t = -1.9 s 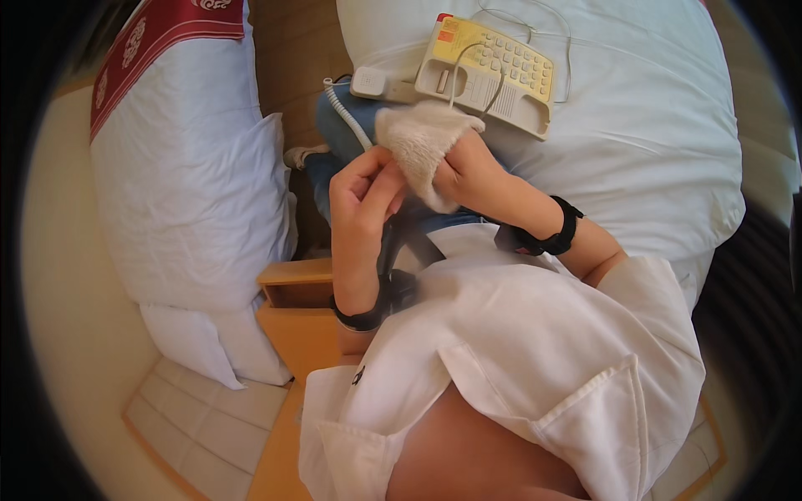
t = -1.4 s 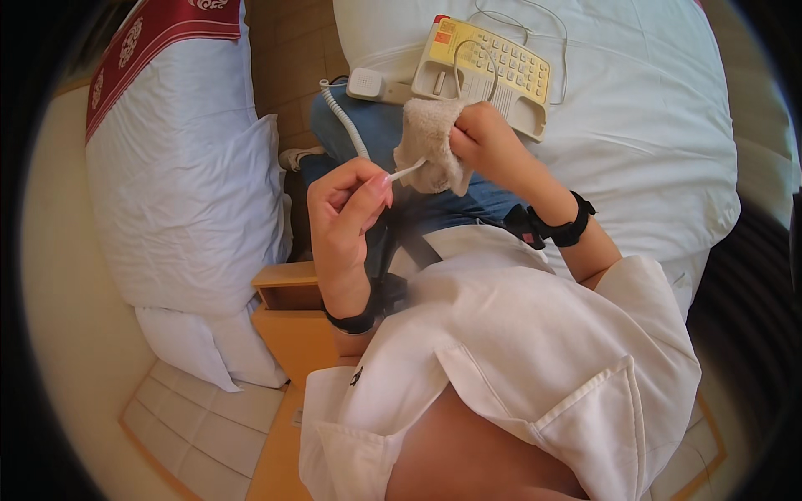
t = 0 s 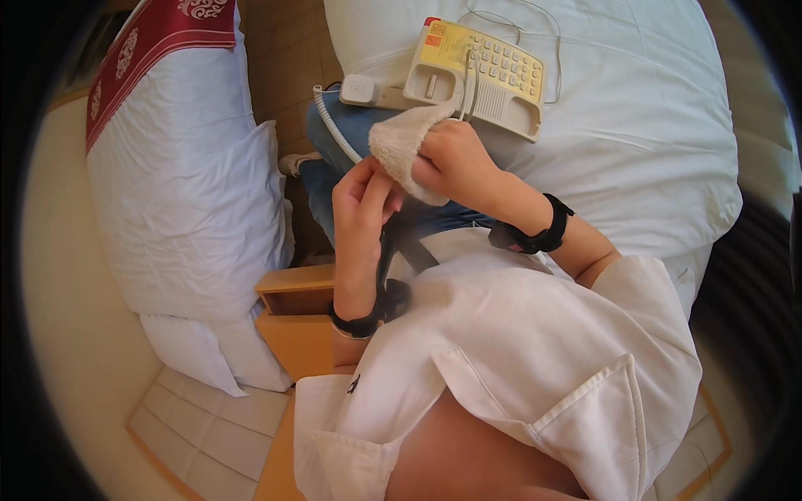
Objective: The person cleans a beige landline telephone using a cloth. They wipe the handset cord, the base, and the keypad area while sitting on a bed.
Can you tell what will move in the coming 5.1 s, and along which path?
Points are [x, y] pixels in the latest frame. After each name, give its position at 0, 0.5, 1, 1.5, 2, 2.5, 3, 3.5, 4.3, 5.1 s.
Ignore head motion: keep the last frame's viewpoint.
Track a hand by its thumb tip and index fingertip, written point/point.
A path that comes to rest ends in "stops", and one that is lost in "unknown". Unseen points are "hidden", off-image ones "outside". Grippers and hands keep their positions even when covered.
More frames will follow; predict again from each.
beige cleaning cloth: [403, 144] [427, 126] [631, 99] [600, 138] [685, 156] [471, 172] [455, 192] [438, 179] [449, 177] [422, 186]
beige telephone base with keypad: [476, 75] [476, 75] [476, 75] [476, 75] [538, 106] [460, 92] [420, 109] stops
coiled handset cord: [357, 159] [375, 168] [415, 173] [415, 166] [352, 285] [384, 265] [367, 231] [346, 224] [397, 256] [355, 197]
left hand: [388, 166]/[401, 175] [413, 177]/[415, 195] [402, 177]/[409, 189] [400, 167]/[405, 186] [273, 418]/[264, 370] [353, 288]/[355, 295] [410, 280]/[402, 291] [415, 252]/[408, 252] [389, 261]/[377, 270] [363, 201]/[396, 218]
right hand: [401, 161]/[409, 154] [438, 110]/[439, 122] [551, 88]/[536, 68] [548, 145]/[538, 113] [625, 97]/[626, 67] [467, 216]/[450, 164] [463, 233]/[427, 209] [451, 222]/[415, 208] [468, 202]/[427, 178] [421, 225]/[397, 206]

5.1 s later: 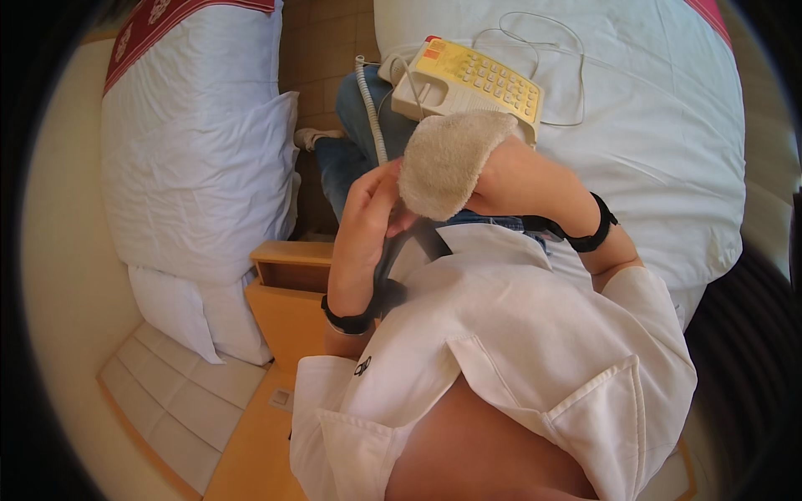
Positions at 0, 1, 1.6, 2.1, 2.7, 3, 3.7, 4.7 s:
beige cleaning cloth: [449, 158] [470, 150] [429, 163] [448, 148] [447, 146] [438, 140] [448, 130] [461, 142]
coiled handset cord: [382, 158] [409, 194] [393, 186] [376, 142] [374, 141] [385, 141] [410, 176] [390, 168]
left hand: [391, 162]/[417, 186] [395, 186]/[393, 209] [370, 170]/[377, 196] [386, 166]/[390, 185] [403, 157]/[408, 167] [417, 157]/[425, 169] [397, 176]/[404, 190] [370, 166]/[380, 179]
right hand: [441, 196]/[422, 173] [463, 170]/[442, 139] [421, 185]/[396, 157] [442, 174]/[421, 149] [440, 171]/[414, 147] [428, 155]/[424, 147] [452, 115]/[443, 108] [460, 152]/[438, 121]

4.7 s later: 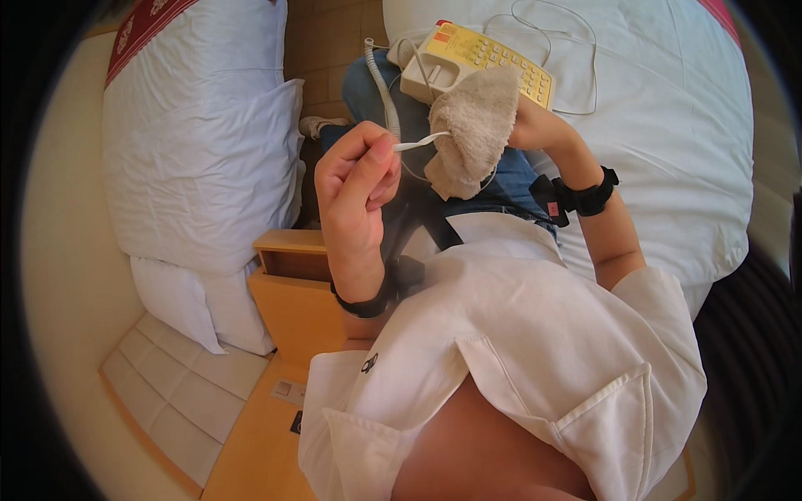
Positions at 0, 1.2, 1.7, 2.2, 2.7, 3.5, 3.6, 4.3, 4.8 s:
beige cleaning cloth: [474, 125] [463, 125] [459, 123] [464, 101] [488, 112] [458, 128] [462, 124] [465, 113] [477, 115]
coiled handset cord: [401, 147] [387, 138] [385, 125] [404, 125] [409, 124] [416, 132] [414, 130] [412, 106] [420, 115]
left hand: [380, 144]/[391, 158] [353, 130]/[367, 143] [411, 110]/[432, 142] [472, 127]/[455, 142] [444, 129]/[456, 153] [402, 131]/[394, 166] [400, 131]/[394, 163] [416, 116]/[407, 153] [393, 98]/[381, 136]
right hand: [473, 135]/[450, 103] [469, 136]/[447, 111] [447, 139]/[431, 116] [458, 103]/[450, 86] [470, 129]/[456, 102] [448, 133]/[434, 106] [455, 126]/[441, 101] [449, 138]/[433, 105] [472, 131]/[463, 94]

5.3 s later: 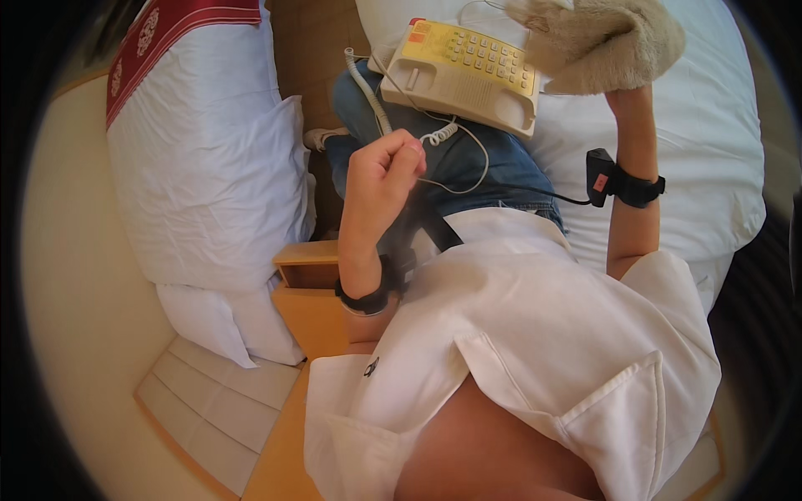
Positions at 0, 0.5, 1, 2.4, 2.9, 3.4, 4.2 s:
beige cleaning cloth: [601, 44] [550, 114] [479, 120] [450, 124] [457, 123] [499, 98] [454, 109]
coiled handset cord: [388, 134] [394, 166] [389, 156] [382, 148] [382, 143] [383, 158] [381, 146]
left hand: [413, 148]/[418, 163] [424, 171]/[438, 185] [424, 171]/[432, 177] [416, 143]/[429, 162] [419, 146]/[428, 154] [426, 169]/[431, 167] [397, 161]/[405, 166]
right hand: [602, 39]/[610, 16] [585, 97]/[567, 80] [481, 165]/[460, 138] [453, 150]/[429, 119] [461, 120]/[445, 99] [496, 138]/[480, 102] [477, 131]/[453, 108]

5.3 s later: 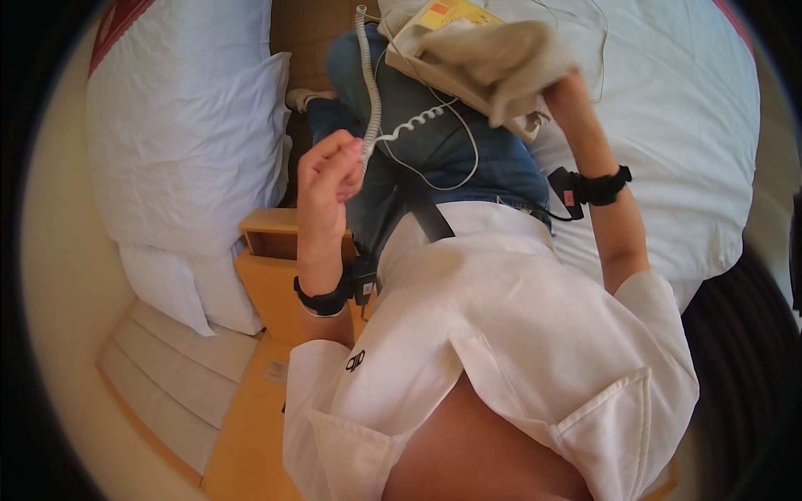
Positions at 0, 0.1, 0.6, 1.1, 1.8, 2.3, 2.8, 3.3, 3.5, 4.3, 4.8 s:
beige cleaning cloth: [504, 63] [554, 48] [517, 80] [450, 79] [532, 57] [454, 85] [487, 86] [497, 83] [553, 65] [642, 80] [650, 107]
coiled handset cord: [372, 135] [370, 130] [364, 135] [366, 130] [367, 130] [368, 134] [374, 135] [386, 142] [377, 153] [493, 100] [493, 100]
left hand: [354, 145]/[356, 164] [379, 146]/[372, 169] [422, 141]/[411, 154] [420, 145]/[419, 142] [405, 154]/[402, 164] [415, 138]/[410, 139] [434, 141]/[427, 145] [453, 151]/[448, 154] [440, 154]/[435, 157] [399, 83]/[391, 81] [367, 60]/[360, 53]
right hand: [540, 53]/[524, 37] [606, 52]/[583, 31] [502, 103]/[493, 57] [441, 131]/[427, 116] [553, 56]/[539, 36] [451, 129]/[441, 109] [484, 131]/[469, 89] [507, 98]/[501, 73] [566, 88]/[559, 60] [694, 105]/[682, 61] [694, 127]/[689, 87]

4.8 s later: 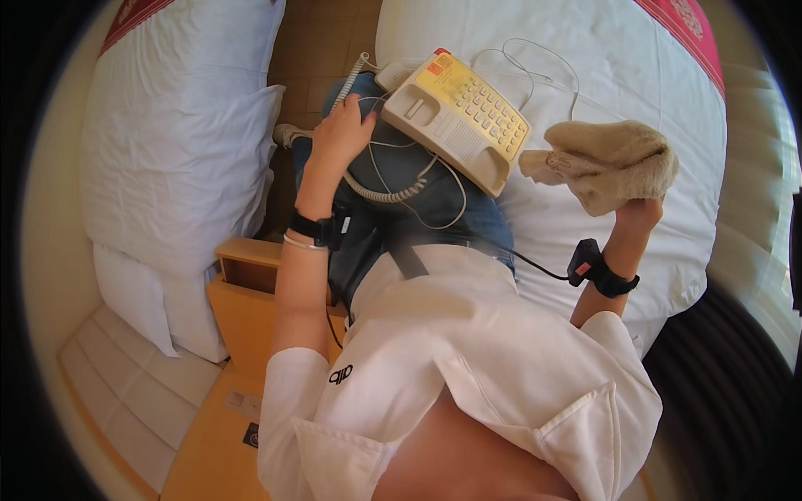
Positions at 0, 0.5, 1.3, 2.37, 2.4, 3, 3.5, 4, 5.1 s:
beige cleaning cloth: [608, 163] [683, 226] [621, 137] [650, 247] [656, 252] [563, 217] [596, 196] [593, 193] [591, 213]
thin telephone line cable: [461, 198] [489, 176] [395, 160] [545, 125] [555, 128] [487, 128] [485, 222] [619, 121] [619, 121]
left hand: [366, 108]/[361, 99] [577, 249]/[583, 250] [400, 106]/[394, 102] [522, 99]/[533, 103] [523, 93]/[535, 97] unknown
right hand: [646, 178]/[646, 143] [693, 253]/[699, 220] [618, 130]/[620, 106] [682, 242]/[678, 237] [693, 250]/[687, 245] [603, 217]/[595, 205] [644, 210]/[638, 191] [634, 199]/[623, 181] [622, 200]/[618, 194]

